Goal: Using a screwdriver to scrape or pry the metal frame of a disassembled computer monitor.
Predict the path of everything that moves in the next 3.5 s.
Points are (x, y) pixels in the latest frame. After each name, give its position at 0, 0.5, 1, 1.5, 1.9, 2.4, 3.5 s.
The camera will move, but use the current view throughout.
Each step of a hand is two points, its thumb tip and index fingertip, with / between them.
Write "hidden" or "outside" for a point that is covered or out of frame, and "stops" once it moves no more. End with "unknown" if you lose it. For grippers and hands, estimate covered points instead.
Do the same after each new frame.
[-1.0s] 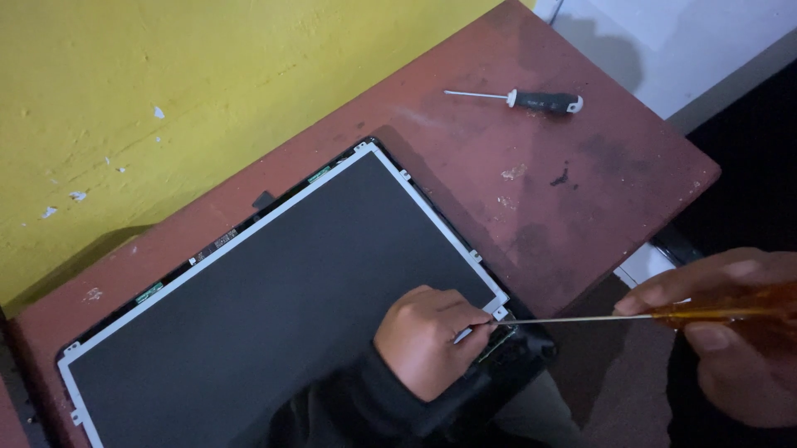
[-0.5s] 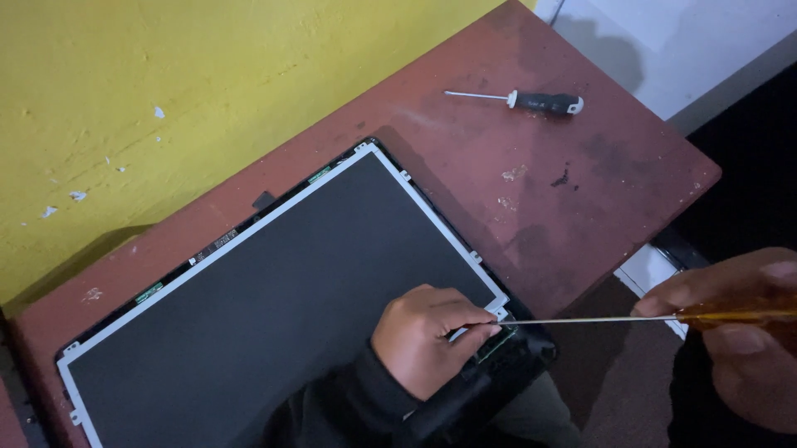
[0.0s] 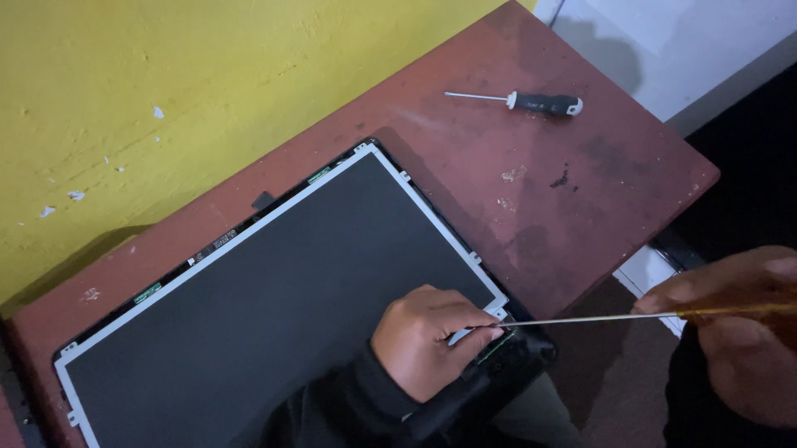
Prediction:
long screwdriver with translucent orange handle: (710, 310) (699, 301) (693, 294) (669, 289) (640, 288) (574, 279) (587, 280)
left hand: (499, 327)/(498, 325) (502, 334)/(497, 307) (494, 336)/(495, 291) (495, 334)/(496, 292) (496, 323)/(495, 293) (516, 310)/(518, 308) (514, 306)/(527, 312)
right hand: (722, 314)/(721, 269) (704, 294)/(714, 244) (679, 282)/(687, 244) (668, 285)/(693, 232) (615, 299)/(616, 273) (531, 308)/(569, 254) (522, 311)/(515, 281)

